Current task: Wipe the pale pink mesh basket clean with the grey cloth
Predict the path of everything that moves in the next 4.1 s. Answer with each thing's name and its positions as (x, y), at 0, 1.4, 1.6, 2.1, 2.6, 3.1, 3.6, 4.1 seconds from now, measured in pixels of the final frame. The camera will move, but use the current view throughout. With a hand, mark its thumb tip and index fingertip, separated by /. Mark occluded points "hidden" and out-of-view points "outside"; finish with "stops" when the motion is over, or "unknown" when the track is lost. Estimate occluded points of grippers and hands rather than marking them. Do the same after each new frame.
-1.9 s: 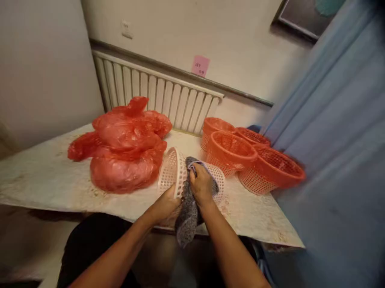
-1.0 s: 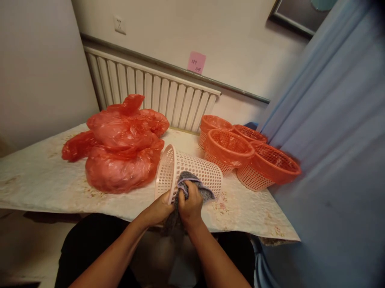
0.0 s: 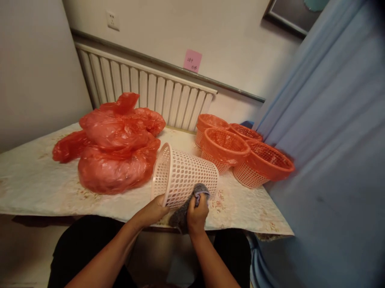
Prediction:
pale pink mesh basket: (185, 176) (182, 174) (183, 177) (185, 182) (186, 180) (184, 184) stops
grey cloth: (188, 207) (190, 206) (186, 202) (179, 206) (180, 205) (208, 203) (195, 211) (207, 203)
left hand: (179, 206)/(186, 198) (176, 199)/(177, 188) (176, 211)/(180, 201) (168, 229)/(165, 234) (168, 214)/(167, 214) (170, 208)/(169, 206) (171, 209)/(171, 207) (169, 211)/(169, 208)
right hand: (196, 196)/(196, 193) (195, 196)/(193, 198) (182, 202)/(178, 199) (171, 203)/(168, 201) (174, 196)/(173, 197) (224, 177)/(221, 176) (210, 198)/(207, 197) (214, 169)/(212, 168)

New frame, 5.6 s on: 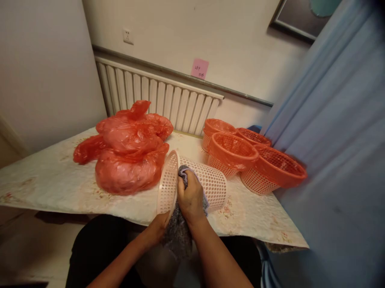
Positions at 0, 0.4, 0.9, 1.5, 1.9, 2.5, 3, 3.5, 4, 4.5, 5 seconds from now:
grey cloth: (180, 218) (178, 214) (212, 206) (209, 217) (186, 214) (189, 210) (194, 209) (221, 212) (182, 214) (183, 205) (193, 204)
left hand: (181, 221)/(184, 222) (184, 206)/(187, 191) (182, 205)/(186, 192) (180, 205)/(184, 195) (181, 206)/(187, 196) (180, 211)/(186, 202) (184, 195)/(186, 184) (182, 197)/(184, 188) (183, 203)/(187, 192) (176, 213)/(183, 207) (182, 199)/(184, 185)
right hand: (182, 178)/(180, 173) (185, 183)/(181, 183) (220, 167)/(217, 169) (234, 195)/(229, 197) (196, 199)/(194, 201) (188, 167)/(186, 167) (197, 170)/(195, 171) (234, 183)/(231, 184) (193, 198)/(190, 195) (187, 170)/(184, 169) (202, 170)/(199, 168)

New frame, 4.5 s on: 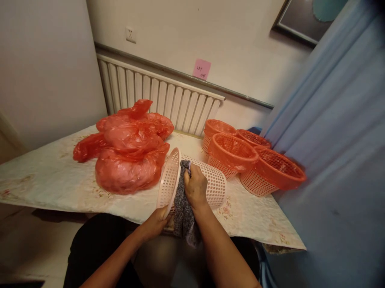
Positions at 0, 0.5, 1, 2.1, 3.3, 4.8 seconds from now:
grey cloth: (183, 206) (194, 205) (211, 204) (215, 196) (177, 203) (214, 200)
left hand: (176, 213)/(183, 208) (183, 200)/(185, 185) (181, 201)/(184, 188) (180, 201)/(183, 191) (178, 199)/(185, 190) (181, 200)/(184, 194)
right hand: (188, 170)/(185, 169) (203, 171)/(201, 169) (232, 189)/(229, 189) (231, 173)/(228, 173) (187, 180)/(183, 180) (222, 173)/(218, 170)

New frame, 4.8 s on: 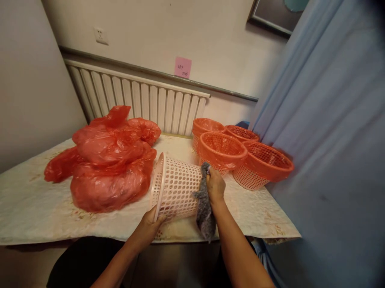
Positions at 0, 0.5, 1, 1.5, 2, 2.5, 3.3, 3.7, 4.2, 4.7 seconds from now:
grey cloth: (205, 205) (209, 202) (206, 202) (210, 196) (208, 198) (205, 202) (162, 215) (168, 210) (164, 213) (163, 215)
left hand: (168, 212)/(172, 204) (167, 215)/(171, 208) (168, 217)/(173, 210) (169, 216)/(174, 210) (169, 215)/(173, 210) (169, 216)/(173, 208) (164, 214)/(172, 204) (165, 219)/(170, 214) unknown
right hand: (210, 175)/(206, 173) (219, 179)/(216, 175) (212, 190)/(212, 178) (218, 180)/(213, 173) (209, 177)/(212, 171) (212, 185)/(208, 179) (170, 204)/(161, 193) (173, 175)/(165, 165) (151, 226)/(154, 211) (163, 185)/(156, 175)

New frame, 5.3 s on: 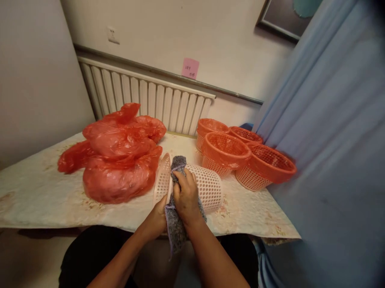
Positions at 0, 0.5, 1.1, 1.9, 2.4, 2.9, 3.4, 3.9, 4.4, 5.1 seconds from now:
grey cloth: (176, 208) (215, 196) (187, 205) (209, 198) (214, 206) (199, 208) (184, 203) (217, 207) (174, 202) (207, 200)
left hand: (179, 205)/(181, 188) (176, 207)/(179, 194) (176, 206)/(179, 194) (174, 205)/(179, 196) (176, 201)/(178, 193) (176, 198)/(178, 190) (173, 199)/(177, 189) (173, 201)/(176, 196) (173, 207)/(177, 199) (176, 200)/(176, 194)
right hand: (180, 182)/(173, 171) (220, 177)/(216, 171) (193, 200)/(189, 190) (217, 179)/(213, 171) (224, 191)/(222, 182) (207, 198)/(204, 188) (185, 177)/(178, 169) (228, 187)/(225, 181) (178, 193)/(173, 183) (214, 179)/(210, 172)

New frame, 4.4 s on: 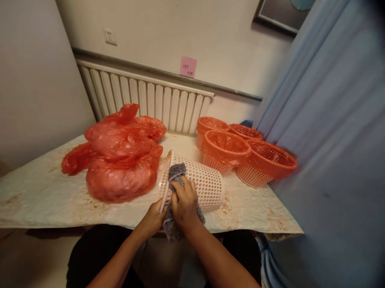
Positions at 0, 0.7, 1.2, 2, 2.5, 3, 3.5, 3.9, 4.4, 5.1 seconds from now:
grey cloth: (175, 200) (208, 197) (207, 197) (205, 198) stops
left hand: (174, 204)/(178, 197) (177, 198)/(177, 193) (181, 182)/(178, 181) (176, 178)/(174, 182) (180, 180)/(175, 183) (179, 182)/(175, 183) (175, 177)/(174, 184) (175, 180)/(174, 183) (178, 174)/(176, 177) (176, 183)/(176, 181)
right hand: (179, 191)/(173, 182) (214, 177)/(210, 170) (214, 177)/(210, 170) (213, 178)/(208, 171) (213, 179)/(208, 172) (212, 179)/(208, 172) stops

